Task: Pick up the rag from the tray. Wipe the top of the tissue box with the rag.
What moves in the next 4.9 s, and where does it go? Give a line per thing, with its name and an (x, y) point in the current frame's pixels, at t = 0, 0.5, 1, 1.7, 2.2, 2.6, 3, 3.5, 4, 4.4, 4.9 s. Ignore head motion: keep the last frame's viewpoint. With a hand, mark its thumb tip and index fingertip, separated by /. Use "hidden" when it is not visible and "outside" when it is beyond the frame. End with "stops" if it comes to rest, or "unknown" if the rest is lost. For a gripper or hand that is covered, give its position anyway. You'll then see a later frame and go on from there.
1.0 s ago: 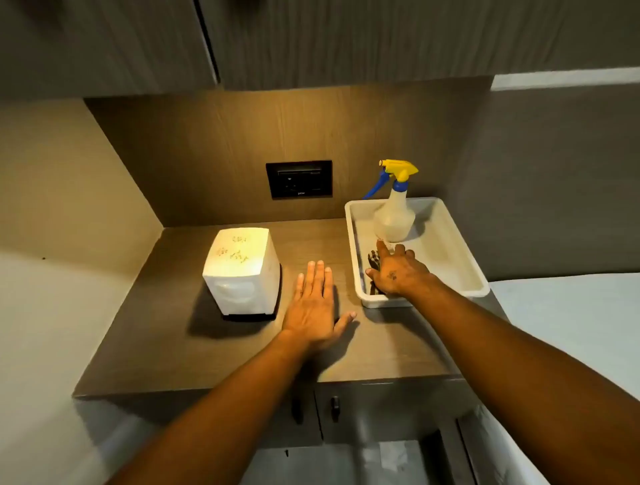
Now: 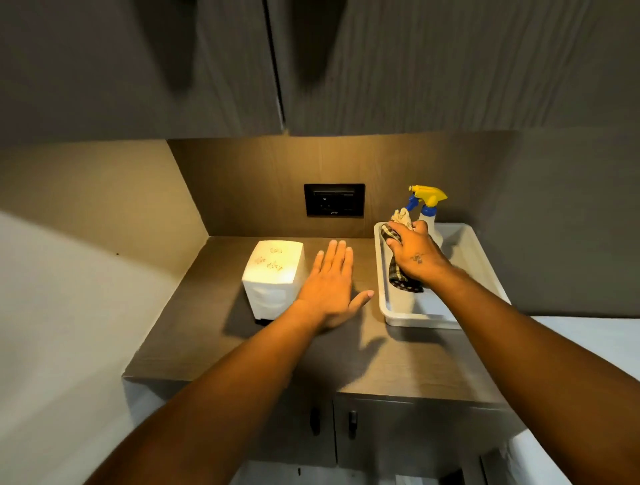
black and white checkered rag: (400, 258) (319, 250) (297, 251) (283, 243) (285, 251) (282, 254) (280, 258) (277, 253) (280, 264) (288, 274) (292, 276)
left hand: (372, 288)/(347, 246) (285, 262)/(257, 215) (279, 302)/(262, 249) (281, 299)/(267, 251) stops
right hand: (391, 237)/(390, 223) (299, 233)/(302, 228) (283, 245)/(286, 233) (270, 241)/(267, 229) (275, 250)/(267, 237) (271, 246)/(264, 229) (273, 251)/(262, 234) (270, 245)/(261, 230) (272, 257)/(261, 239) (284, 269)/(271, 249) (288, 272)/(274, 250)

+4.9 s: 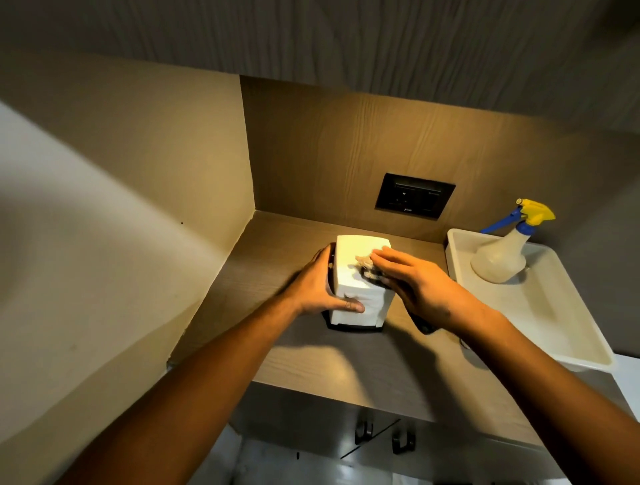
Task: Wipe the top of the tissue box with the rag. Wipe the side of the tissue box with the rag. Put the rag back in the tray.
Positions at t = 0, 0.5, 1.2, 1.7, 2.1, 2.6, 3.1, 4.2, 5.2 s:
black and white checkered rag: (392, 286) (371, 270) (428, 313) (403, 370) (376, 328) (381, 304) (385, 292) (388, 271) (447, 291)
left hand: (367, 309)/(343, 246) (367, 310)/(344, 247) (358, 308)/(338, 243) (383, 260)/(363, 230) (376, 258)/(367, 227) (375, 257)/(369, 226) (376, 258)/(370, 227) (378, 258)/(369, 228) (389, 255)/(375, 223)
right hand: (384, 279)/(369, 250) (363, 252)/(354, 232) (440, 284)/(443, 270) (422, 339)/(426, 327) (398, 306)/(404, 294) (402, 284)/(406, 272) (402, 275)/(406, 262) (407, 251)/(406, 237) (465, 268)/(467, 252)

